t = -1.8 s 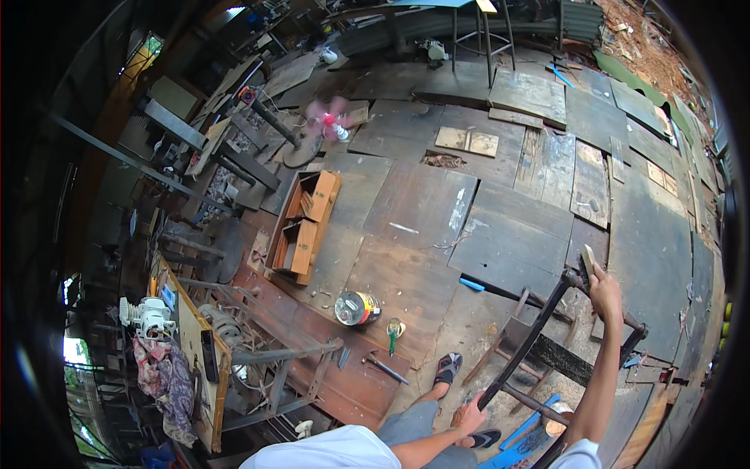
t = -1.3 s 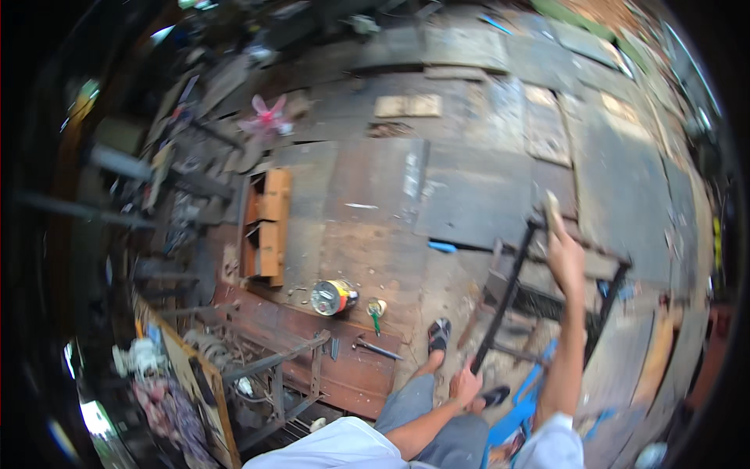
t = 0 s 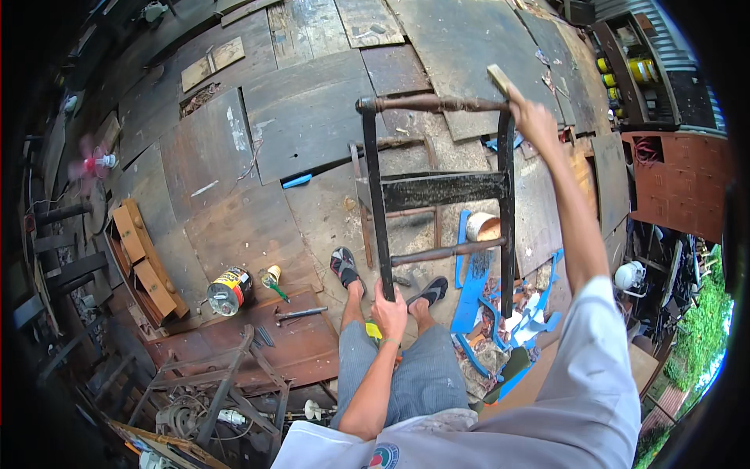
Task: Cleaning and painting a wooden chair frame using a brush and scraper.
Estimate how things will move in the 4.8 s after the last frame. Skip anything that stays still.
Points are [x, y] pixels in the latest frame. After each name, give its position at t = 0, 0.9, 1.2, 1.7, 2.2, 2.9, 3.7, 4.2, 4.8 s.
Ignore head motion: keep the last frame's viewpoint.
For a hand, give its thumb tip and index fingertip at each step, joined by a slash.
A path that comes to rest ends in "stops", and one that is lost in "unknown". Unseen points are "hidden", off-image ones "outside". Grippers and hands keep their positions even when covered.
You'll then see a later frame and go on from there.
dark wooden chair frame: [443, 190] [445, 197] [423, 200] [417, 183] [419, 176] [443, 166] [435, 159] [407, 186] [407, 186]
wooden-handled wire brush: [503, 83] [516, 91] [543, 96] [476, 123] [456, 129] [449, 118] [433, 99] [471, 197] [357, 125]
left hand: [397, 289]/[383, 279] [396, 291]/[383, 280] [382, 295]/[370, 287] [378, 284]/[354, 276] [383, 279]/[359, 270] [401, 268]/[376, 256] [402, 262]/[376, 252] [351, 281]/[343, 269] [198, 313]/[194, 311]
right hand: [512, 103]/[509, 85] [524, 99]/[523, 92] [564, 135]/[564, 92] [504, 120]/[473, 117] [484, 118]/[460, 120] [464, 108]/[437, 123] [471, 102]/[440, 98] [506, 208]/[487, 186] [387, 144]/[374, 114]

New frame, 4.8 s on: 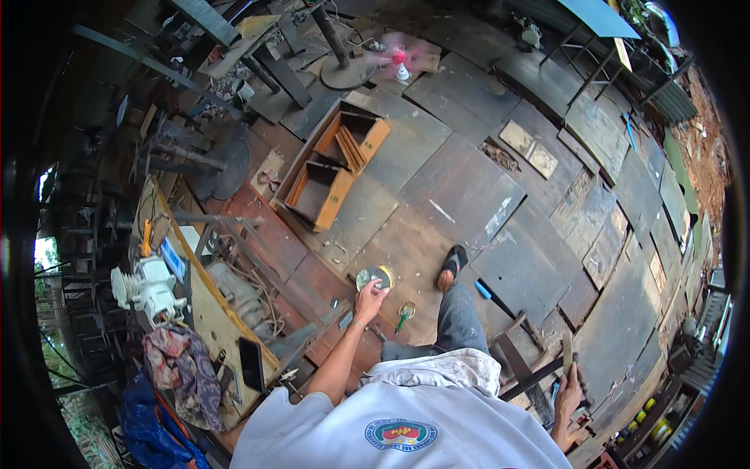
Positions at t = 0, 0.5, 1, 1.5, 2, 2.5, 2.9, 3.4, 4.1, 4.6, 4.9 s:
wooden-handled wire brush: [568, 356] [579, 255] [571, 185] [562, 141] [558, 149] [554, 158] [550, 173] [505, 249] [416, 370] [395, 424] [393, 456]
left hand: [388, 290]/[381, 280] [363, 100]/[350, 89] [319, 15]/[307, 5] [317, 12]/[309, 2] [314, 16]/[308, 6] [310, 17]/[302, 6] [309, 16]/[298, 3] [375, 66]/[371, 54] [509, 156]/[514, 152] [519, 231]/[522, 224] [523, 298]/[523, 289]
right hand: [565, 377]/[576, 363] [581, 273]/[590, 258] [573, 196]/[583, 195] [561, 141]/[573, 150] [561, 159]/[571, 154] [557, 167]/[568, 165] [551, 183]/[564, 181] [486, 259]/[505, 265] [394, 352]/[397, 369] [384, 411]/[379, 422] [388, 446]/[380, 454]

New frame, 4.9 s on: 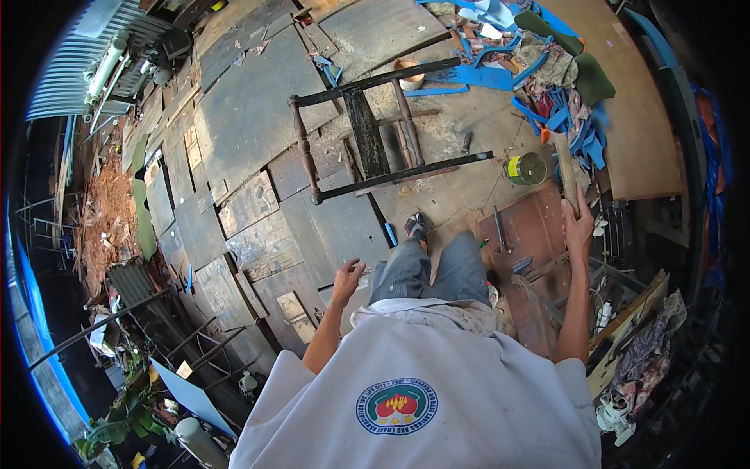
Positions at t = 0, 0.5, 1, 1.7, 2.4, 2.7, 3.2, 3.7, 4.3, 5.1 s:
dark wooden chair frame: [366, 132] [366, 132] [351, 158] [379, 138] [373, 129] [370, 120] [377, 126] [375, 131] [371, 127] [376, 114]
wooden-handled wire brush: [566, 172] [559, 91] [449, 69] [300, 121] [261, 139] [272, 149] [271, 150] [295, 161] [287, 188] [279, 149]
left hand: [364, 263]/[360, 259] [434, 183]/[431, 190] [449, 170]/[442, 189] [456, 157]/[461, 164] [453, 156]/[459, 163] [451, 148]/[456, 155] [455, 152]/[459, 157] [458, 153]/[463, 159] [451, 150]/[456, 157] [458, 145]/[463, 150]
right hand: [566, 199]/[577, 182] [564, 119]/[570, 97] [474, 79]/[463, 68] [327, 111]/[309, 111] [269, 125]/[256, 132] [286, 136]/[274, 140] [292, 138]/[271, 142] [326, 152]/[301, 153] [316, 177]/[293, 179] [284, 140]/[277, 144]

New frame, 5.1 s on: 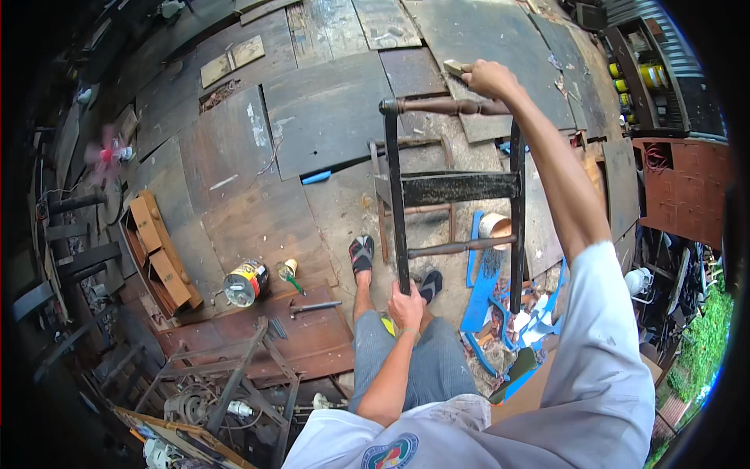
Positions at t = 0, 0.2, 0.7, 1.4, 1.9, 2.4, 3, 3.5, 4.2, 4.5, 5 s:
dark wooden chair frame: [458, 188] [448, 187] [458, 187] [447, 184] [453, 185] [433, 186] [454, 187] [450, 190] [447, 188] [437, 189] [438, 190]
wooden-handled wire brush: [458, 69] [445, 89] [517, 87] [494, 89] [534, 80] [520, 82] [516, 90] [510, 72] [532, 108] [526, 105] [521, 97]
left hand: [412, 283]/[405, 286] [405, 283]/[399, 287] [412, 280]/[406, 283] [404, 281]/[396, 285] [399, 280]/[388, 280] [395, 279]/[382, 278] [404, 280]/[393, 282] [403, 285]/[394, 287] [402, 281]/[394, 286] [392, 282]/[380, 284] [397, 287]/[389, 287]
right hand: [471, 79]/[465, 69] [468, 84]/[460, 70] [518, 93]/[514, 82] [498, 123]/[506, 101] [505, 101]/[518, 82] [526, 115]/[531, 94] [522, 103]/[519, 87] [520, 88]/[516, 79] [535, 132]/[543, 111] [532, 139]/[539, 113] [539, 114]/[536, 93]

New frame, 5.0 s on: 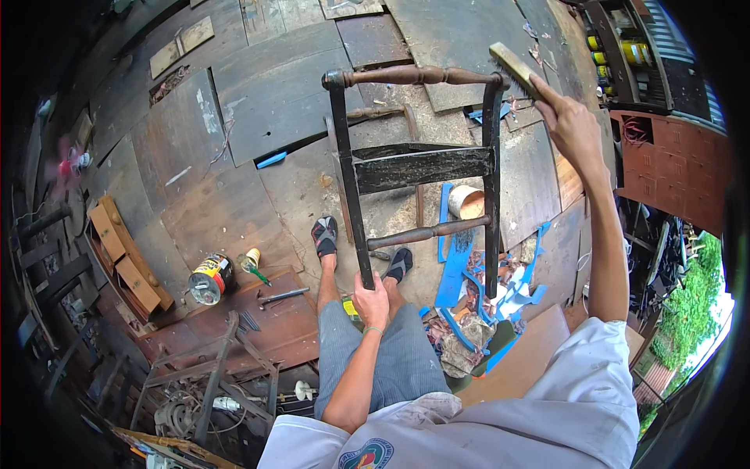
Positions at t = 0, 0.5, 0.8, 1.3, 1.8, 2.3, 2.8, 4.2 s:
dark wooden chair frame: [422, 169] [432, 172] [436, 170] [430, 167] [428, 161] [417, 143] [417, 178] [447, 210]
wooden-handled wire brush: [517, 70] [506, 77] [536, 44] [520, 66] [567, 110] [536, 274] [469, 260] [488, 258]
left hand: [378, 273]/[370, 274] [383, 276]/[376, 274] [385, 273]/[377, 274] [382, 272]/[375, 275] [379, 268]/[370, 270] [370, 260]/[364, 263] [375, 277]/[364, 264] [377, 267]/[378, 251]
right hand: [538, 90]/[534, 67] [529, 106]/[524, 82] [551, 85]/[548, 58] [532, 113]/[533, 83] [569, 137]/[580, 115] [523, 270]/[531, 263] [458, 251]/[465, 241] [493, 231]/[499, 223]

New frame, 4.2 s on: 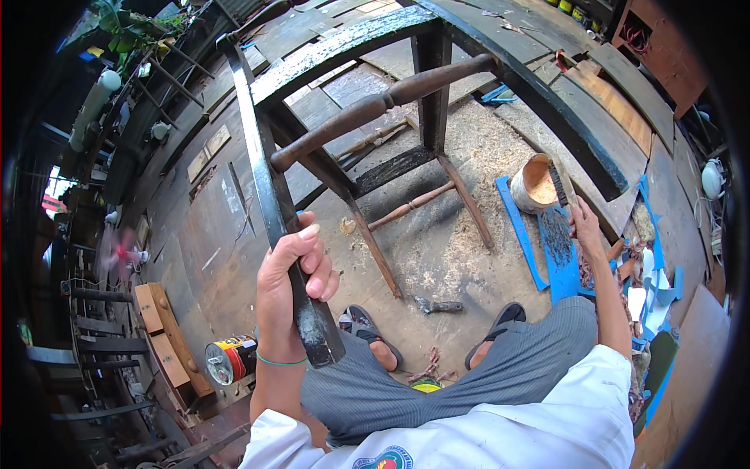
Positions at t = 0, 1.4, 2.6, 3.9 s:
dark wooden chair frame: [352, 64] [384, 153] [387, 113] [384, 64]
wooden-handled wire brush: [564, 188] [517, 269] [539, 221] [523, 160]
left hand: [304, 228]/[314, 213] [287, 214]/[312, 205] [269, 220]/[297, 207] [404, 213]/[374, 193]
right hand: [572, 205]/[575, 194] [529, 287]/[530, 266] [543, 254]/[545, 236] [529, 202]/[531, 197]

